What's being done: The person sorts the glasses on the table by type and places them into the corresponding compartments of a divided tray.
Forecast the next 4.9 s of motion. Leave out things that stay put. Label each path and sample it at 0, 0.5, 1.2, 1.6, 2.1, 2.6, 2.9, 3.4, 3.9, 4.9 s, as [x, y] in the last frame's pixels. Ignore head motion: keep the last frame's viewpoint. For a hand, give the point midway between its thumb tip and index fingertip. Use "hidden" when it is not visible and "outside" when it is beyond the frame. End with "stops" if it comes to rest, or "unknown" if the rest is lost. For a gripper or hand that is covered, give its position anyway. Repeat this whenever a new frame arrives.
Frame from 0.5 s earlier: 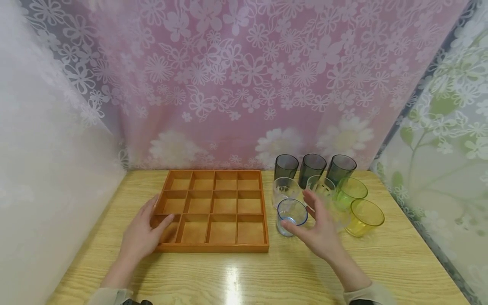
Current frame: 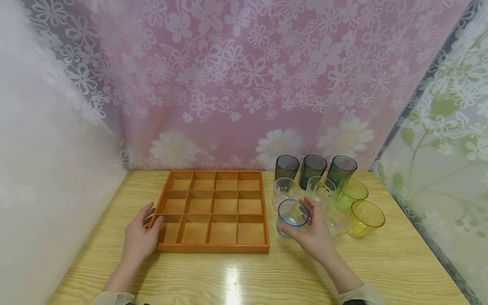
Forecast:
blue-tinted glass: [292, 218] [292, 217] [288, 212] [274, 208] [251, 202] [225, 205] [208, 210] [193, 218] [192, 224] [192, 226]
right hand: [298, 210] [294, 214] [288, 210] [273, 206] [249, 200] [224, 204] [208, 208] [194, 216] [193, 222] [201, 221]

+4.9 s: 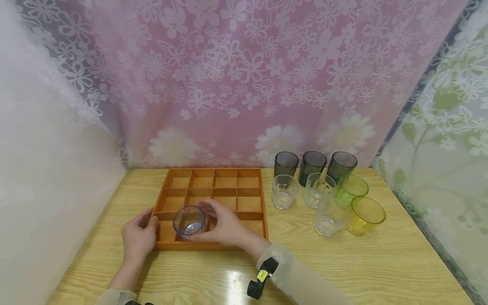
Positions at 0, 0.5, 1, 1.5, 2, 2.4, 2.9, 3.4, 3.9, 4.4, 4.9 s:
right hand: [199, 219] [218, 212] [244, 201] [268, 193] [291, 191] [310, 192] [330, 197] [337, 204] [335, 208] [332, 212] [329, 216]

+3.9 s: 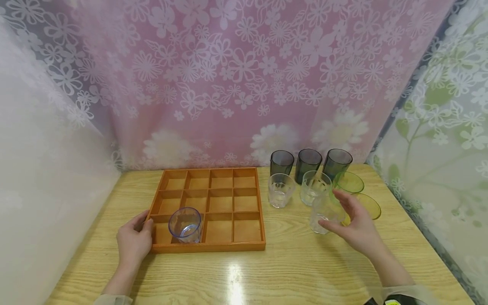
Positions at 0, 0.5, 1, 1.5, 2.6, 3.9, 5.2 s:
clear glass: [326, 215] [323, 216] [322, 215] [318, 214] [280, 203] [233, 189] [197, 186]
right hand: [331, 206] [328, 210] [325, 213] [322, 211] [283, 202] [235, 187] [200, 183]

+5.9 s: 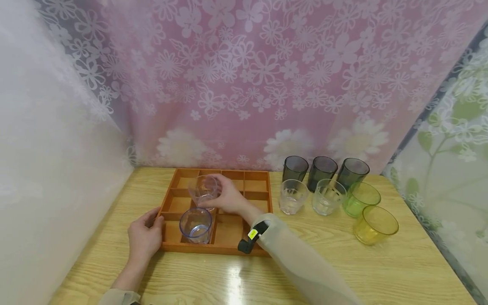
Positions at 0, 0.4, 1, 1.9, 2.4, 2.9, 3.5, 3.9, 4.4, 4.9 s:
right hand: [208, 190] [210, 191] [216, 190] [264, 185] [285, 191] [300, 199] [333, 203] [363, 202] [386, 209] [380, 217]

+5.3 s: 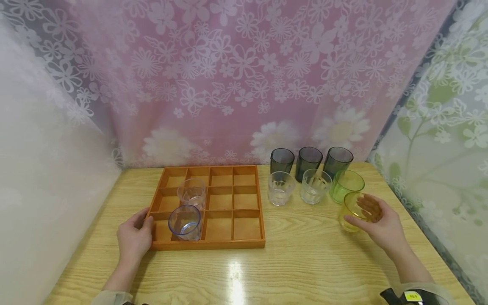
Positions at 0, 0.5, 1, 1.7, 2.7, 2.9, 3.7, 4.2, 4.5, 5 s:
yellow glass: [358, 211] [339, 202] [299, 198] [248, 199] [218, 216] [217, 218] stops
right hand: [360, 204] [337, 197] [299, 195] [247, 198] [216, 216] [216, 218] [219, 219] [228, 214] [243, 206] [273, 192]

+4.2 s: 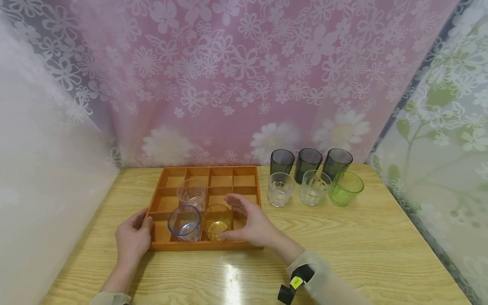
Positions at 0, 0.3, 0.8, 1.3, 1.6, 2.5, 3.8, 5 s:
clear glass: [281, 190] [281, 190] [281, 190] [281, 190] [281, 189] [282, 188] [247, 177] [220, 191]
right hand: [228, 215] [244, 207] [273, 193] [287, 185] [287, 184] [283, 184] [249, 170] [221, 186]

